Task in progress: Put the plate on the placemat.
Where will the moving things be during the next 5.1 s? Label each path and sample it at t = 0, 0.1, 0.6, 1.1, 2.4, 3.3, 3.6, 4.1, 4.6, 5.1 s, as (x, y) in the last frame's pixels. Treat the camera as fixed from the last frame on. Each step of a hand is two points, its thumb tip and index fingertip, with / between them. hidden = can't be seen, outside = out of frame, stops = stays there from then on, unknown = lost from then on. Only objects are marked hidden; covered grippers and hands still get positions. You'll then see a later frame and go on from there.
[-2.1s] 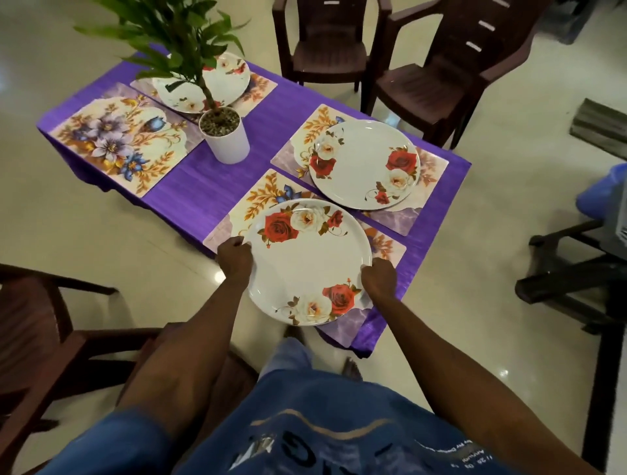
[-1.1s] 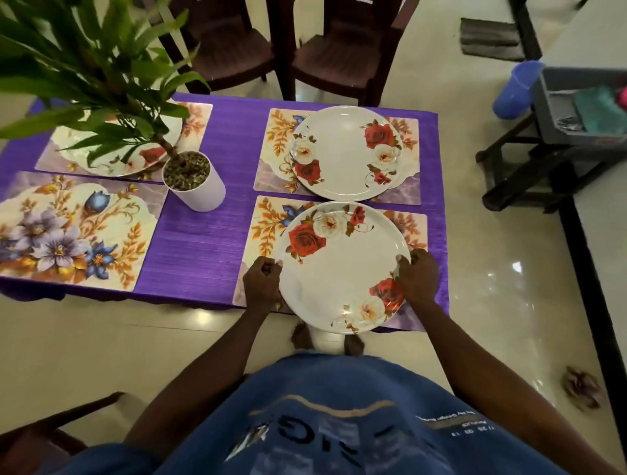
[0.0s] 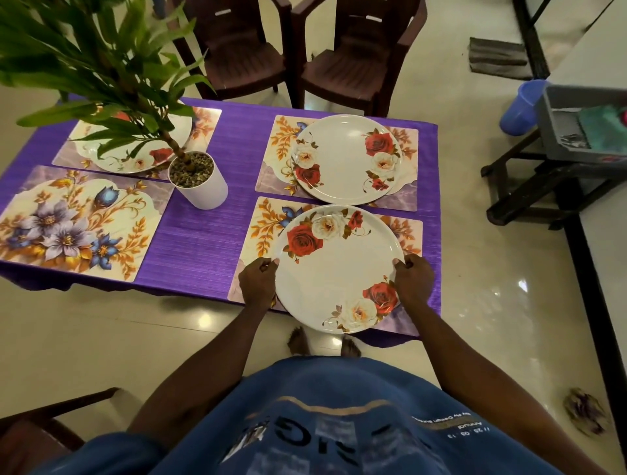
white plate with rose pattern: (339, 268) (339, 269) (335, 268) (335, 269) (165, 271) (42, 214) (31, 214) (23, 224) stops
left hand: (275, 259)/(274, 266) (276, 259)/(273, 264) (271, 260)/(268, 264) (270, 260)/(269, 266) (98, 294)/(102, 294) outside outside/(3, 224) (0, 218)/(6, 223) outside/(4, 224) outside/(1, 224)
right hand: (398, 259)/(401, 262) (398, 259)/(402, 262) (394, 257)/(398, 261) (395, 257)/(398, 261) (225, 235)/(228, 233) (115, 191)/(127, 194) (106, 199)/(118, 198) (97, 228)/(118, 211) (108, 237)/(120, 235) (108, 230)/(128, 227)

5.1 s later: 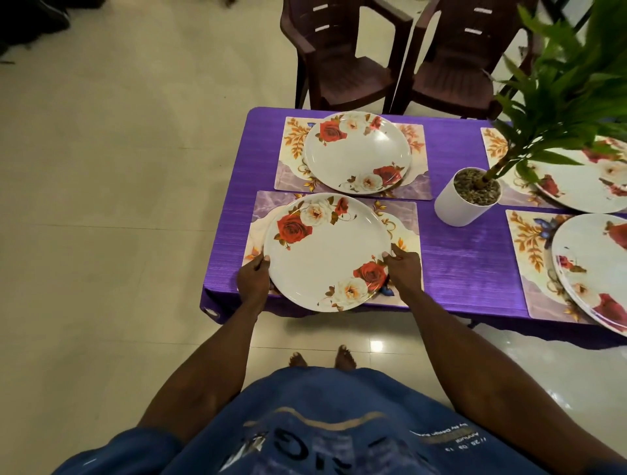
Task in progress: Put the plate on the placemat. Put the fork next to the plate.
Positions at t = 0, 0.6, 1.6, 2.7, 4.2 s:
white plate with rose pattern: (327, 252) (326, 250) (327, 252) (358, 251) hidden
left hand: (266, 258)/(263, 256) (265, 257)/(263, 256) (312, 263)/(305, 260) (534, 361)/(523, 359) outside
right hand: (385, 255)/(392, 250) (383, 252)/(390, 245) (391, 268)/(394, 265) (562, 377)/(551, 374) outside

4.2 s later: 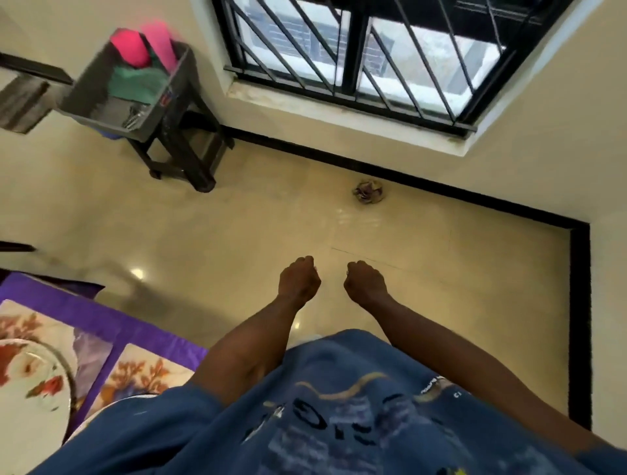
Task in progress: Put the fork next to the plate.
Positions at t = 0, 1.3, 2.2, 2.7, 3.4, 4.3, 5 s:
silver fork: hidden hidden hidden hidden hidden (107, 77) outside
silver fork: hidden hidden hidden hidden hidden (107, 77) outside
silver fork: hidden hidden hidden hidden hidden (107, 77) outside
left hand: (311, 267)/(308, 269) (132, 109)/(135, 114) (99, 88)/(102, 93) (118, 109)/(117, 111) (128, 119)/(128, 122) (96, 82)/(106, 84) outside
right hand: (353, 276)/(352, 273) (172, 76)/(173, 81) (126, 53)/(131, 59) (131, 89)/(135, 93) (136, 104)/(138, 106) (108, 93)/(111, 95) outside

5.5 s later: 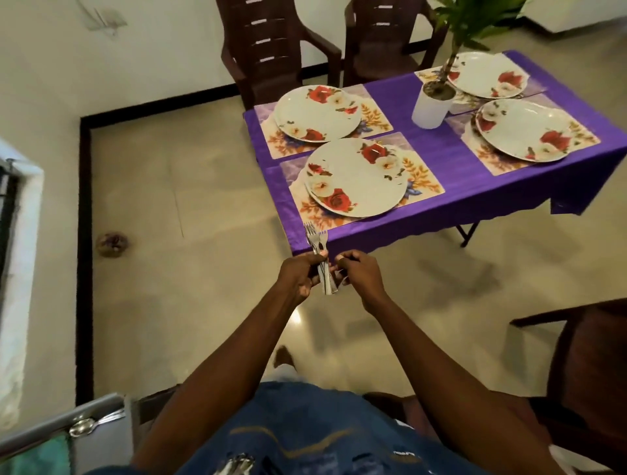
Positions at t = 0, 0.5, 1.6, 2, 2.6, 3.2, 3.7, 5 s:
silver fork: (325, 261) (373, 193) (413, 163) (388, 163) (306, 197) (301, 198) stops
silver fork: (320, 259) (368, 188) (406, 164) (383, 167) (290, 208) (271, 216) (281, 208) (481, 144)
silver fork: (320, 259) (368, 189) (405, 164) (382, 168) (290, 208) (271, 217) (281, 209) (477, 141)
silver fork: (320, 259) (368, 189) (406, 164) (382, 168) (290, 208) (271, 217) (281, 209) (477, 141)
left hand: (327, 259)/(327, 257) (374, 191)/(372, 192) (408, 163)/(410, 164) (382, 170)/(389, 163) (291, 205)/(297, 204) (272, 212)/(277, 211) (283, 203)/(288, 205) (482, 143)/(483, 143)
right hand: (341, 260)/(336, 262) (375, 193)/(374, 199) (424, 165)/(420, 162) (400, 160)/(393, 161) (316, 192)/(313, 197) (305, 194)/(307, 196) (313, 190)/(311, 197) (480, 154)/(484, 158)

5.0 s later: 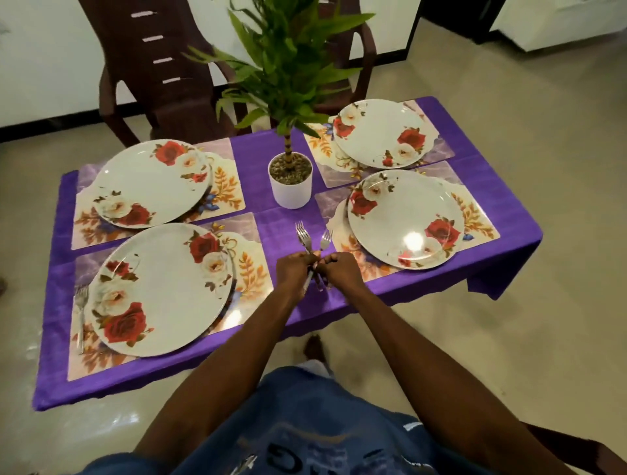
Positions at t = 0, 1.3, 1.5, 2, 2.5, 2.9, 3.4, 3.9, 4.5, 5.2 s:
silver fork: (317, 259) (346, 238) (343, 240) (340, 245) stops
silver fork: (312, 255) (310, 243) (309, 242) (342, 226) (471, 230) (566, 230) (613, 193) (565, 144) (504, 83) (405, 67)
silver fork: (312, 255) (316, 241) (315, 241) (347, 224) (483, 230) (582, 229) outside (588, 134) (525, 63) (413, 42)
left hand: (320, 257)/(319, 258) (316, 238)/(317, 242) (315, 237)/(317, 241) (343, 224)/(351, 224) (481, 230)/(482, 231) (588, 228)/(581, 228) outside (578, 138)/(580, 138) (514, 76)/(517, 71) (409, 58)/(409, 53)
right hand: (317, 269)/(321, 277) (347, 241)/(349, 239) (346, 241)/(348, 242) (376, 229)/(372, 235) (501, 222)/(495, 226) (586, 234)/(576, 248) outside (590, 140)/(593, 141) (526, 67)/(525, 67) (414, 47)/(418, 45)

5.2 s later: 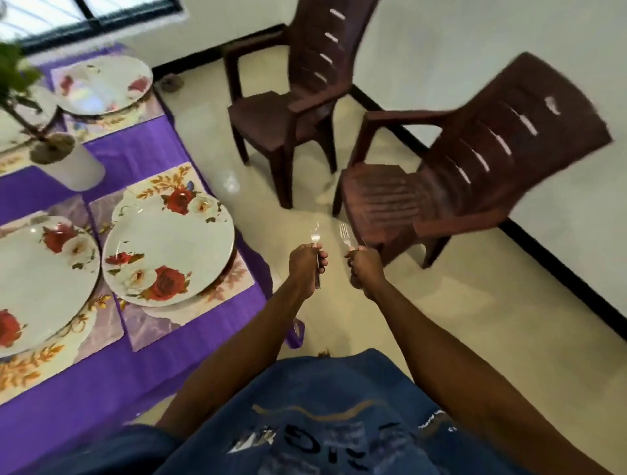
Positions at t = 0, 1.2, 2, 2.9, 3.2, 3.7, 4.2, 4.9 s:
silver fork: (316, 257) (203, 296) (207, 301) stops
silver fork: (352, 252) (195, 234) (182, 242) (166, 229) (153, 170) (147, 99) (119, 102) (112, 110)
left hand: (315, 253)/(322, 249) (195, 292)/(194, 290) (206, 300)/(205, 295) (158, 268)/(164, 268) (146, 195)/(155, 197) (142, 119)/(154, 121) (111, 117)/(121, 114) (107, 122)/(116, 124)
right hand: (351, 258)/(345, 259) (200, 233)/(205, 241) (184, 237)/(191, 244) (170, 226)/(166, 233) (171, 170)/(162, 173) (160, 101)/(160, 104) (125, 102)/(120, 102) (120, 112)/(120, 113)

